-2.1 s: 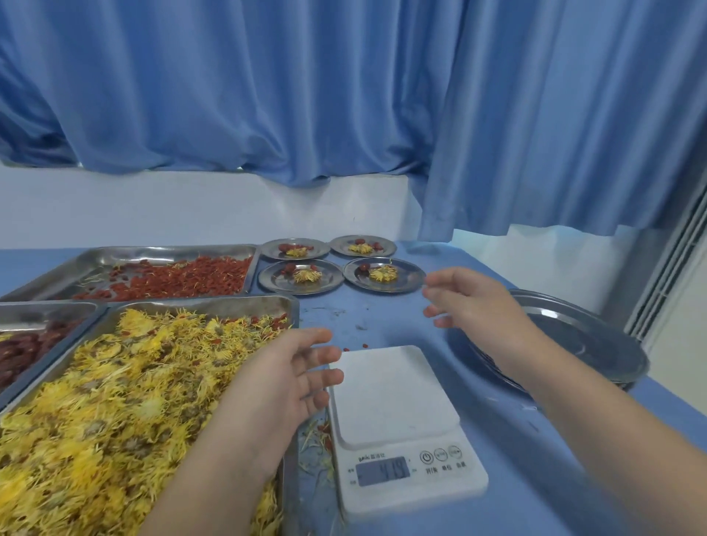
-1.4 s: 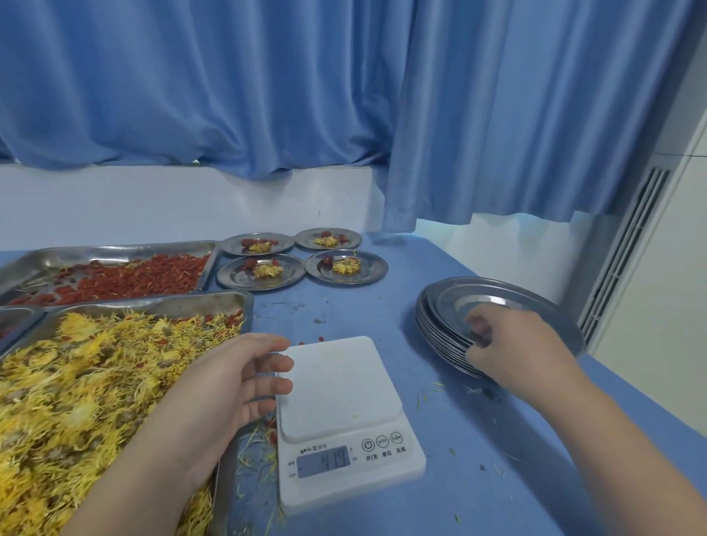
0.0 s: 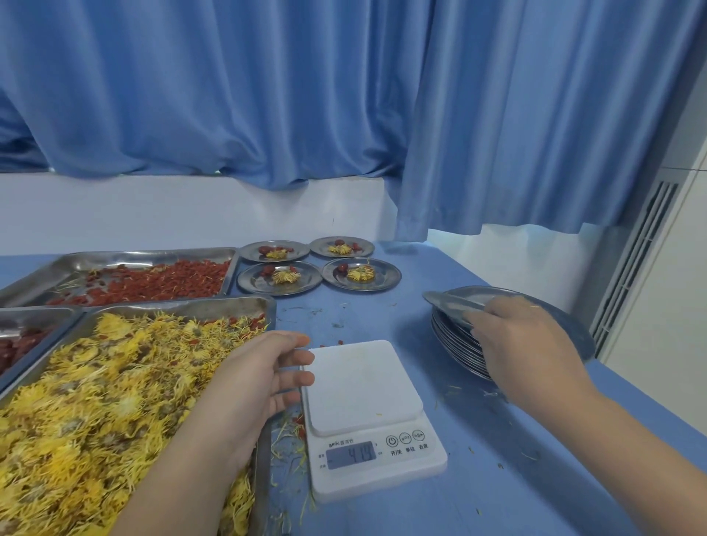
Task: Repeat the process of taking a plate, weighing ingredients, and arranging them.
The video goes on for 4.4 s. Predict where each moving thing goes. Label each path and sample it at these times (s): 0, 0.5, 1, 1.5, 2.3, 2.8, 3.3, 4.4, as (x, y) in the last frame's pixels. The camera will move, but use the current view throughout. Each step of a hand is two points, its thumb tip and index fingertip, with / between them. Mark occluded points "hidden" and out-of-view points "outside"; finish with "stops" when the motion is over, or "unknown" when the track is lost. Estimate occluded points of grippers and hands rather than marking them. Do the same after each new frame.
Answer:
small steel plate: (477, 312) (346, 343) (354, 367) stops
left hand: (295, 334)/(309, 337) (244, 316)/(252, 312) (262, 318)/(267, 316) (265, 322)/(272, 319) (271, 323)/(278, 320) (277, 327)/(286, 324) (274, 325)/(288, 324) (122, 371)/(128, 342)
right hand: (506, 350)/(487, 339) (388, 362)/(380, 365) (372, 439)/(390, 416) (395, 428)/(398, 406) (413, 459)/(425, 453) (422, 439)/(452, 442) (398, 424)/(437, 441) (356, 401)/(386, 426)

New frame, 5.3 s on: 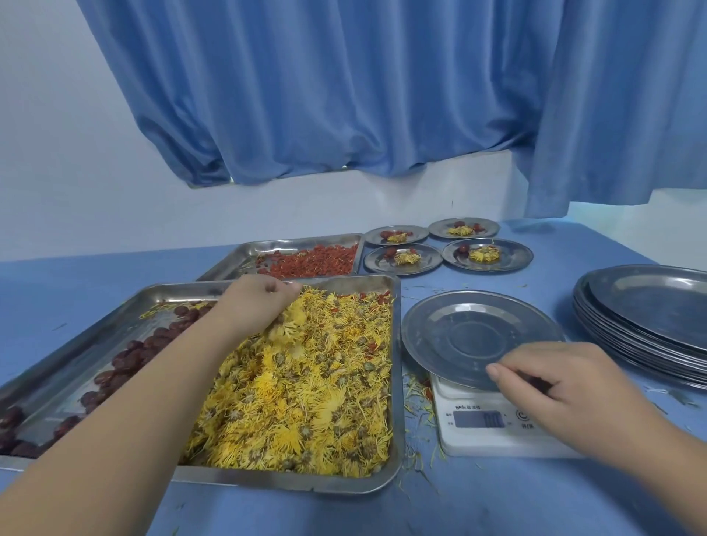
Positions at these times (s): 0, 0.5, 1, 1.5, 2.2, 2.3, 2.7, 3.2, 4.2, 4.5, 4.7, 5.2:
large yellow chrysanthemum flower: (289, 322) (319, 329) (339, 325) (339, 332) (449, 322) (470, 332) (465, 339) stops
left hand: (300, 281)/(294, 302) (319, 340)/(330, 318) (313, 320)/(338, 315) (333, 313)/(344, 301) (439, 300)/(445, 287) (463, 303)/(467, 292) (460, 303)/(472, 295) (447, 331)/(463, 313) (356, 295)/(356, 293) (304, 305)/(307, 307) (214, 296)/(231, 286) (175, 355)/(191, 348)
right hand: (493, 366)/(521, 395) (493, 362)/(526, 394) (498, 366)/(526, 397) (500, 364)/(538, 394) (542, 326)/(563, 359) (549, 325)/(574, 360) (533, 333)/(584, 367) (530, 334)/(580, 367) (486, 370)/(518, 399) (438, 372)/(475, 402) (397, 355)/(437, 382) (395, 367)/(428, 396)

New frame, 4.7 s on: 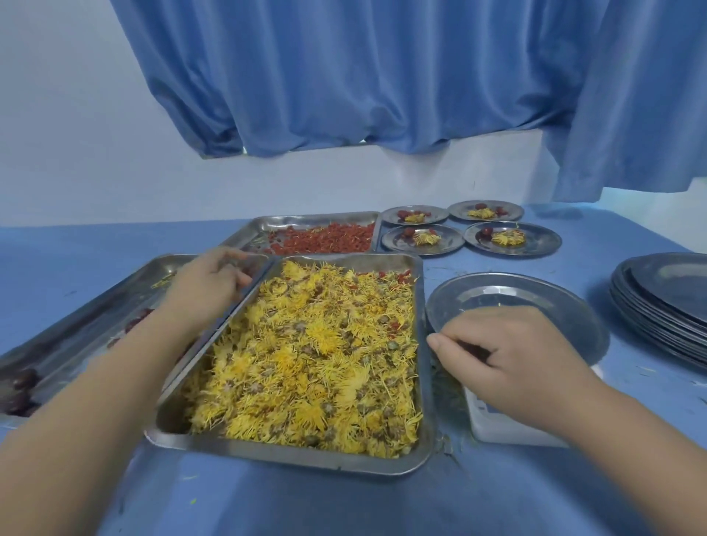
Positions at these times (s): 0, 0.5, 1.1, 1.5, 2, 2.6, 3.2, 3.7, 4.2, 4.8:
dried red date: hidden hidden (259, 268) (438, 296) (465, 330) stops
left hand: (232, 266)/(249, 256) (190, 326)/(205, 319) (269, 284)/(284, 270) (441, 303)/(461, 288) (420, 253)/(412, 258) (345, 226)/(336, 241) (357, 255)/(354, 257) (356, 254)/(367, 251) (345, 255)/(357, 258) (339, 253)/(342, 258)
right hand: (436, 333)/(477, 364) (430, 347)/(462, 379) (471, 323)/(511, 358) (539, 287)/(549, 317) (512, 251)/(537, 289) (457, 229)/(477, 247) (467, 221)/(492, 240) (466, 223)/(494, 240) (470, 224)/(497, 241) (473, 220)/(500, 241)

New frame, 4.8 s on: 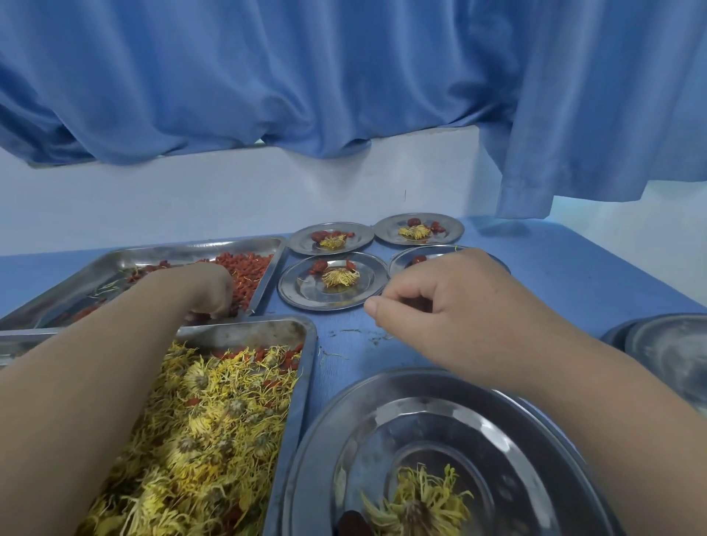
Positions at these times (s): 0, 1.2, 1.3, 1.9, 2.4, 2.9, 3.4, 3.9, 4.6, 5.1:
small steel plate: (442, 477) (442, 477) (442, 477) (442, 477) (442, 477) (442, 477) (442, 477) (442, 477) (446, 456) (494, 297)
large yellow chrysanthemum flower: (419, 506) (419, 506) (419, 506) (419, 506) (419, 506) (419, 506) (419, 506) (419, 506) (433, 468) (483, 297)
dried red date: (352, 525) (352, 525) (352, 525) (352, 525) (352, 525) (352, 525) (352, 525) (352, 525) (367, 487) (428, 311)
pinch of red goji berries: hidden (215, 297) (229, 287) (397, 408) (395, 446) (395, 446) (395, 446) (395, 446) (400, 394) (440, 275)
left hand: (212, 309)/(218, 315) (220, 284)/(226, 278) (236, 277)/(240, 269) (384, 408)/(420, 408) (413, 415)/(440, 410) (384, 400)/(408, 388) (274, 417)/(305, 394) (271, 446)/(288, 413) (294, 434)/(334, 427) (377, 234)/(415, 230)
right hand: (369, 295)/(418, 331) (375, 287)/(438, 314) (379, 286)/(442, 317) (492, 353)/(497, 360) (494, 350)/(501, 358) (508, 355)/(514, 363) (531, 490)/(494, 440) outside (620, 478)/(620, 485) (637, 305)/(631, 291)

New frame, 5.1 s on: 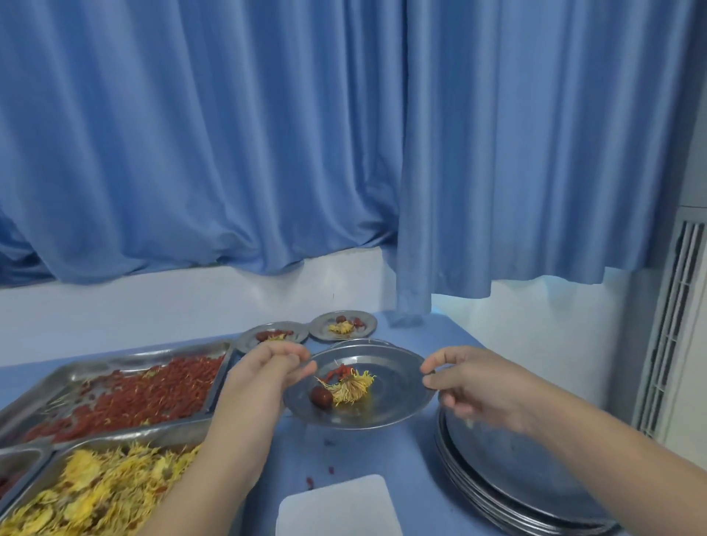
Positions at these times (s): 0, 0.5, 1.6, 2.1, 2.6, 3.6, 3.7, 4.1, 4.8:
small steel plate: (360, 386) (413, 337) (432, 335) (417, 326) (402, 318) (408, 326) stops
larger steel plate: (530, 459) (530, 459) (530, 459) (530, 459) (530, 459) (530, 459) (530, 459) (537, 442) (457, 452)
large yellow chrysanthemum flower: (350, 387) (404, 338) (427, 334) (413, 327) (401, 320) stops
dried red date: (321, 398) (383, 338) (411, 334) (399, 325) (387, 316) (388, 322) stops
pinch of red goji berries: (337, 372) (397, 327) (425, 330) hidden hidden hidden hidden hidden hidden
left hand: (291, 358)/(308, 357) (347, 323)/(360, 316) (343, 312)/(359, 311) (340, 310)/(351, 308) (336, 314)/(349, 313) (302, 448)/(322, 443) (280, 466)/(300, 460) (238, 509)/(255, 487) (219, 516)/(235, 499)
right hand: (425, 383)/(422, 376) (464, 354)/(467, 340) (459, 343)/(457, 339) unknown

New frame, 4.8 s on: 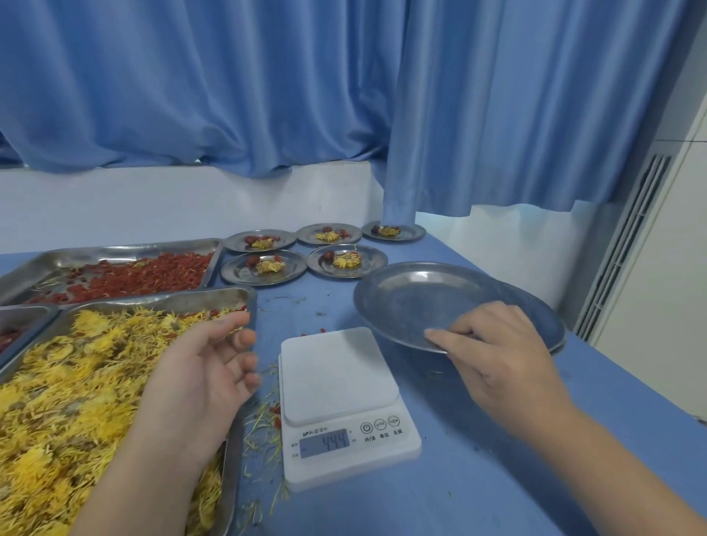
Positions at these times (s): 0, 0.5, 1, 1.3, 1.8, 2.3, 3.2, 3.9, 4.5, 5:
larger steel plate: (434, 306) (345, 354) (338, 349) stops
small yellow chrysanthemum flower: hidden hidden hidden hidden hidden hidden hidden hidden (113, 336) (149, 305)
left hand: (240, 320)/(252, 312) (203, 321)/(209, 314) (209, 323)/(218, 316) (221, 327)/(232, 321) (248, 327)/(261, 324) (248, 326)/(263, 323) (272, 332)/(283, 330) (97, 266)/(103, 281) (112, 341)/(121, 326) (155, 301)/(174, 290)
right hand: (460, 335)/(435, 327) (400, 382)/(381, 374) (409, 401)/(383, 386) (400, 404)/(384, 403) (398, 458)/(391, 432) (390, 449)/(396, 433) (370, 415)/(406, 433) (329, 364)/(357, 391) (333, 367)/(369, 395) (336, 361)/(370, 392)

